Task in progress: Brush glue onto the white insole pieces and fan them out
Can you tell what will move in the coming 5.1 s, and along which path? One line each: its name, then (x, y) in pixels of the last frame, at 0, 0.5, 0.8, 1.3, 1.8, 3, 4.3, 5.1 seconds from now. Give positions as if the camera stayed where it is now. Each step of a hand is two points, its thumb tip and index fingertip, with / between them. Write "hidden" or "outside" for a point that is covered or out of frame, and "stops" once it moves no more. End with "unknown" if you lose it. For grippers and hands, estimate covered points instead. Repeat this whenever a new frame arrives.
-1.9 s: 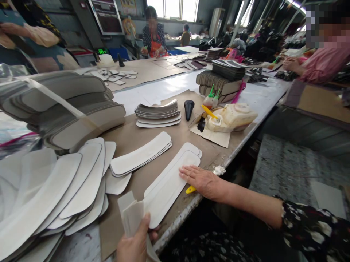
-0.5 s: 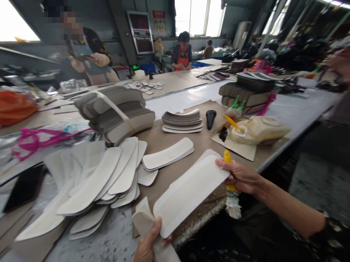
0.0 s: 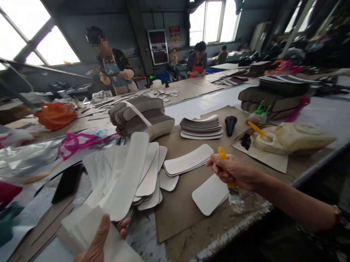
yellow-handled glue brush: (230, 179) (260, 200) (286, 207) (236, 182) (225, 182) (260, 175) (241, 209) (234, 224)
bundle of white fabric strips: (98, 237) (146, 240) (188, 222) (194, 217) (190, 212) (185, 219) (185, 235) (202, 242)
white insole piece: (212, 192) (222, 188) stops
left hand: (117, 209)/(120, 214) (167, 227)/(164, 229) (206, 213)/(199, 218) (204, 205)/(207, 222) (201, 206)/(205, 223) (198, 214)/(201, 234) (196, 227)/(200, 233) (221, 228)/(214, 221)
right hand: (212, 156)/(209, 166) (230, 183)/(232, 190) (255, 187)/(254, 203) (239, 169)/(228, 179) (219, 180)/(223, 185) (253, 173)/(252, 176) (226, 204)/(227, 214) (215, 228)/(221, 232)

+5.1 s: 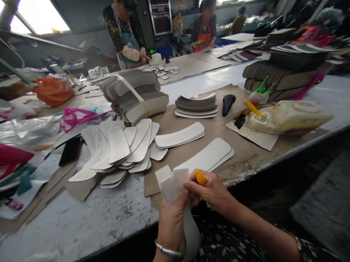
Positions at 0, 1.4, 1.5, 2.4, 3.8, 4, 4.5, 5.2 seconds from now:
yellow-handled glue brush: (201, 180) (192, 166) (190, 167) (195, 163) (233, 146) (234, 144) (237, 145) (239, 151)
bundle of white fabric strips: (174, 193) (168, 181) (167, 180) (169, 179) (172, 176) (171, 176) (166, 181) (157, 185)
white insole piece: (204, 159) (204, 159) (204, 159) (204, 159) (204, 159) (204, 159) (202, 164) (196, 165)
single white fabric strip: (182, 189) (206, 177) (205, 176) (196, 174) (199, 161) (200, 161) (201, 161) (195, 162)
left hand: (190, 183)/(188, 181) (179, 176)/(176, 180) (178, 175)/(176, 181) (180, 176)/(178, 186) (183, 175)/(182, 193) (182, 175)/(181, 194) (178, 177)/(174, 183) (169, 179)/(165, 183)
right hand: (185, 183)/(191, 186) (185, 171)/(189, 173) (184, 173)/(186, 173) (189, 172)/(189, 171) (222, 147)/(224, 140) (223, 147)/(226, 141) (223, 146)/(226, 141) (220, 144)/(225, 146)

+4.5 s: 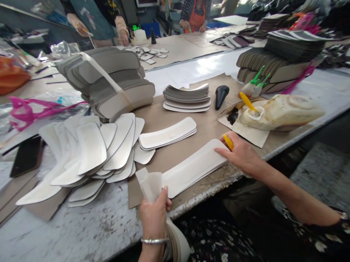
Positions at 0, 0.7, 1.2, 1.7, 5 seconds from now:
yellow-handled glue brush: (232, 147) (236, 157) (235, 166) (239, 166) (236, 164)
bundle of white fabric strips: (152, 191) (141, 199) (136, 206) (138, 200) (141, 203)
white insole piece: (194, 170) (187, 174) (186, 179) (183, 180) (185, 182)
single white fabric strip: (192, 165) (185, 169) (186, 176) (182, 179) (183, 180)
left hand: (166, 184)/(162, 192) (155, 192)/(151, 194) (151, 193)/(148, 186) (153, 193)/(150, 199) (155, 194)/(150, 198)
right hand: (217, 147)/(220, 141) (214, 148)/(220, 149) (217, 152)/(220, 153) (224, 147)/(220, 155) (215, 156)/(222, 162)

